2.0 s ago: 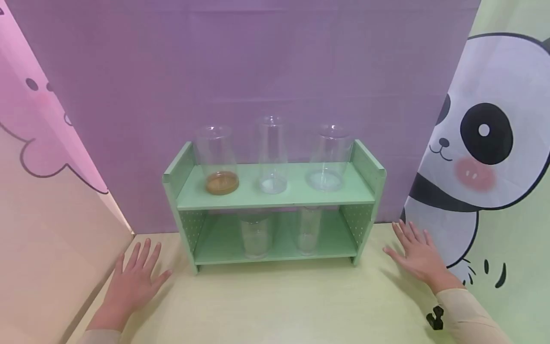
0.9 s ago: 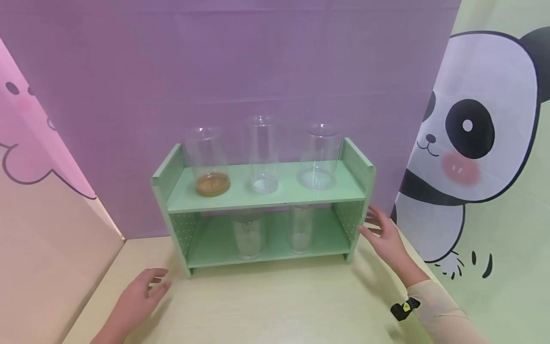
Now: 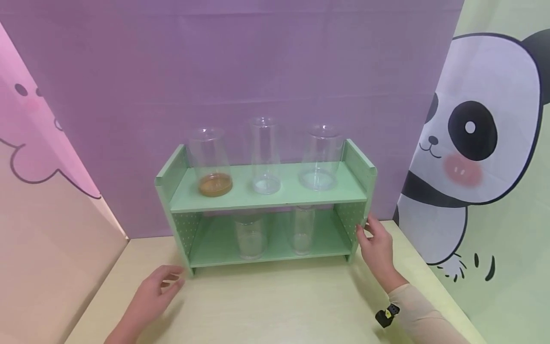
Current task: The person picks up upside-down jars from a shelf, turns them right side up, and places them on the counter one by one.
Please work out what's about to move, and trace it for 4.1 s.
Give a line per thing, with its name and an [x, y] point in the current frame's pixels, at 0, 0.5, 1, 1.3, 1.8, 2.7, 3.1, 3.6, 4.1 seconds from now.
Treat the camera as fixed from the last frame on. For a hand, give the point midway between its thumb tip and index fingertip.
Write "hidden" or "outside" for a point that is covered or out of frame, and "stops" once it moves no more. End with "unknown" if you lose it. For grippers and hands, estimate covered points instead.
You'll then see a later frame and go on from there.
short wide clear plastic jar: [251, 236] [251, 236] [250, 235] [249, 235] [250, 242] [264, 269] [275, 280] [280, 283] [283, 274]
left hand: [180, 271] [222, 244] [235, 234] [239, 233] [243, 243] [255, 271] [267, 277] [274, 281] [269, 282]
right hand: [349, 217] [350, 217] [349, 217] [350, 217] [350, 217] [344, 226] [281, 251] [267, 263] [277, 252]

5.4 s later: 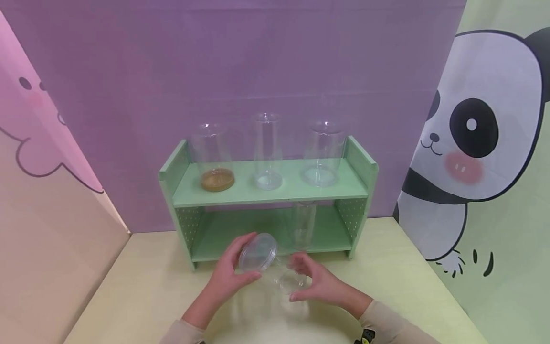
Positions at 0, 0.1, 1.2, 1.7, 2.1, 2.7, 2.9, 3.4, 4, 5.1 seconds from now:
short wide clear plastic jar: [273, 267] [274, 269] [275, 275] [269, 275] [265, 276] [258, 274] [250, 271] [222, 268] [207, 272] [206, 272]
left hand: [253, 250] [257, 251] [267, 254] [263, 253] [259, 255] [251, 252] [243, 250] [215, 247] [199, 252] [189, 245]
right hand: [282, 273] [280, 276] [286, 269] [353, 221] [354, 203] stops

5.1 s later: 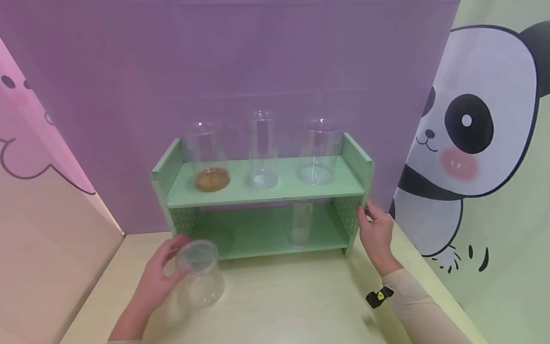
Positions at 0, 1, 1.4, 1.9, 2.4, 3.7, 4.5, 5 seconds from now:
slim clear plastic jar: [301, 224] [301, 224] [301, 224] [301, 224] [301, 224] [300, 234] [292, 254] [286, 262]
left hand: [185, 246] [164, 190] [164, 192] [164, 192] [165, 192] [165, 193] [161, 204] [242, 230]
right hand: [350, 200] [350, 199] [349, 200] [341, 218] [301, 229] [291, 240] [284, 256] [279, 265]

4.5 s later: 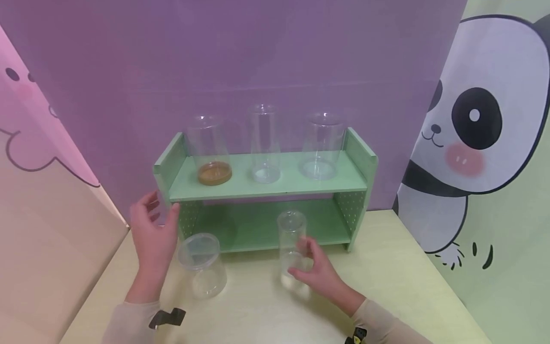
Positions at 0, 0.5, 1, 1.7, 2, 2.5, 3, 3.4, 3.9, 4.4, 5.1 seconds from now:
slim clear plastic jar: [293, 249] [287, 256] [283, 260] [277, 250] [279, 244] [279, 244] [286, 249] [285, 256] [281, 262] stops
left hand: [163, 198] [244, 225] [275, 231] [256, 229] [245, 233] [242, 244] [263, 269] [273, 277] [280, 271] [274, 269] [158, 194]
right hand: [285, 251] [280, 260] [275, 264] [286, 257] [293, 248] [300, 239] [300, 222] [282, 229] [273, 237] stops

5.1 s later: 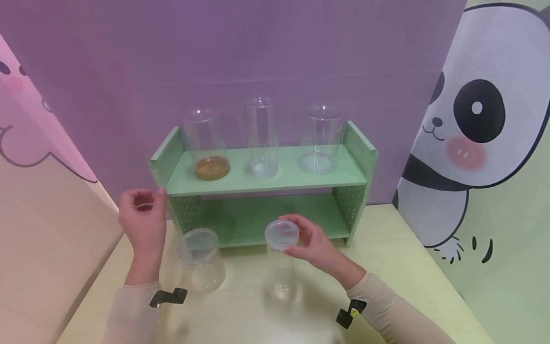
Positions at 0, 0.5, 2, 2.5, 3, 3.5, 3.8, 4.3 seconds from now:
slim clear plastic jar: [282, 261] [281, 261] [236, 250] stops
left hand: [155, 190] [164, 182] stops
right hand: [273, 234] [271, 235] [228, 232] [225, 231] [226, 231] [267, 203] [306, 176] [319, 152]

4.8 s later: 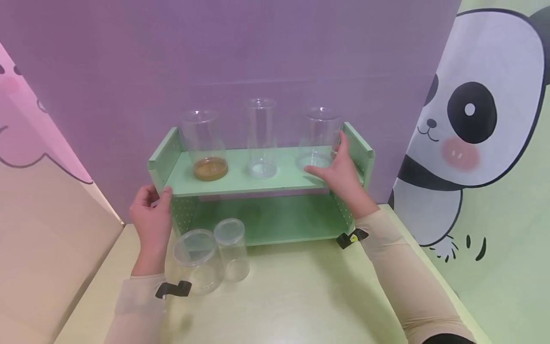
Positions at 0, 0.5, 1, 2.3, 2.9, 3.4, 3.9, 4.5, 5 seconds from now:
large wide clear plastic jar: [320, 140] [318, 141] [321, 149] [283, 230] [275, 240] [273, 238] [269, 232] [279, 237] [278, 233]
left hand: [162, 186] [162, 186] [162, 185] [243, 206] [263, 217] [263, 216] [247, 211] [245, 230] [244, 234]
right hand: [314, 149] [315, 150] [314, 157] [282, 237] [273, 246] [273, 248] [282, 243] [295, 228] [297, 224]

